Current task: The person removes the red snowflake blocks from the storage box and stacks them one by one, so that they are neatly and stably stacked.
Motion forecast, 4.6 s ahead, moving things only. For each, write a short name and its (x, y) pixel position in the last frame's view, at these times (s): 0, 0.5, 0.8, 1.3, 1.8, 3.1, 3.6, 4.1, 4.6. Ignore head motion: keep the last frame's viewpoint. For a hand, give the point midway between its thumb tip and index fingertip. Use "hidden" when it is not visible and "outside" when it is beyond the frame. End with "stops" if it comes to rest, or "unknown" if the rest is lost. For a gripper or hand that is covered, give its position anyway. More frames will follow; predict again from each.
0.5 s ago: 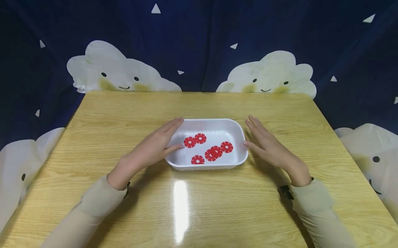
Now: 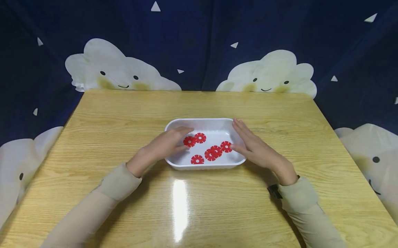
red snowflake block: (190, 142) (190, 141) (190, 141) (191, 142) (180, 132) (137, 148) stops
left hand: (193, 139) (193, 143) (192, 143) (193, 143) (183, 132) (139, 148) (143, 144) (170, 144) (194, 152)

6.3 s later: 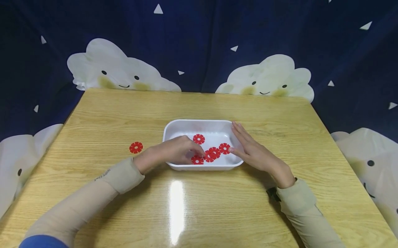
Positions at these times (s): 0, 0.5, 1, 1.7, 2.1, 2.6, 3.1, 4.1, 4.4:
red snowflake block: (197, 161) (197, 157) (182, 143) (137, 145) stops
left hand: (200, 160) (200, 155) (183, 142) (136, 145) (137, 145) (137, 147) (139, 144) (199, 142) (211, 144)

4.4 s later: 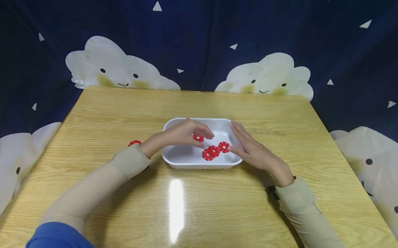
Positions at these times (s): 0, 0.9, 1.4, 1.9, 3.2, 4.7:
red snowflake block: (213, 151) (214, 152) (214, 151) (207, 142) (138, 140) (135, 146)
left hand: (210, 143) (217, 152) (217, 151) (210, 142) (140, 140) (142, 143)

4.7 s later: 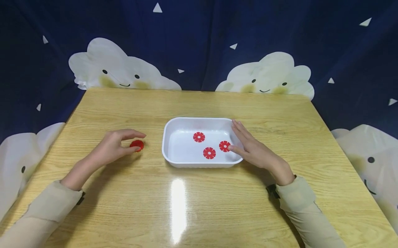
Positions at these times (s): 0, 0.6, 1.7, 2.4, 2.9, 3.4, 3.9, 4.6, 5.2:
red snowflake block: (209, 153) (209, 153) (209, 153) (209, 153) (210, 152) (202, 139) (175, 135) (138, 143) (137, 146)
left hand: (144, 143) (173, 139) (212, 150) (214, 154) (215, 153) (206, 141) (179, 135) (142, 142) (141, 145)

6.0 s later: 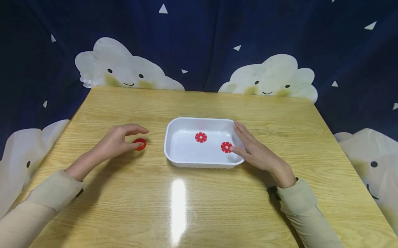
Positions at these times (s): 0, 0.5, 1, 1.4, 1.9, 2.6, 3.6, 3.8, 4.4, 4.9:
red snowflake block: (201, 137) (201, 137) (201, 137) (201, 137) (201, 137) (202, 139) (202, 139) (203, 139) (202, 134) (182, 129)
left hand: (147, 139) (172, 133) (197, 134) (202, 135) (204, 137) (207, 139) (207, 139) (207, 139) (207, 135) (186, 130)

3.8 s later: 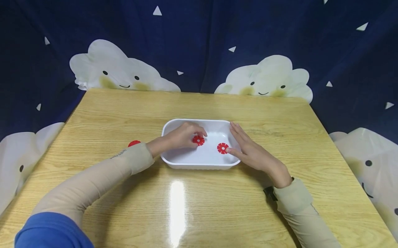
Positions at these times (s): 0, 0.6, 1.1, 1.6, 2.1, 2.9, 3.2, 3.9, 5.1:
red snowflake block: (198, 141) (197, 136) (178, 131) (140, 134) (134, 145) stops
left hand: (203, 140) (203, 136) (182, 132) (144, 135) (137, 144) (143, 140) (158, 136) (208, 139) (227, 149)

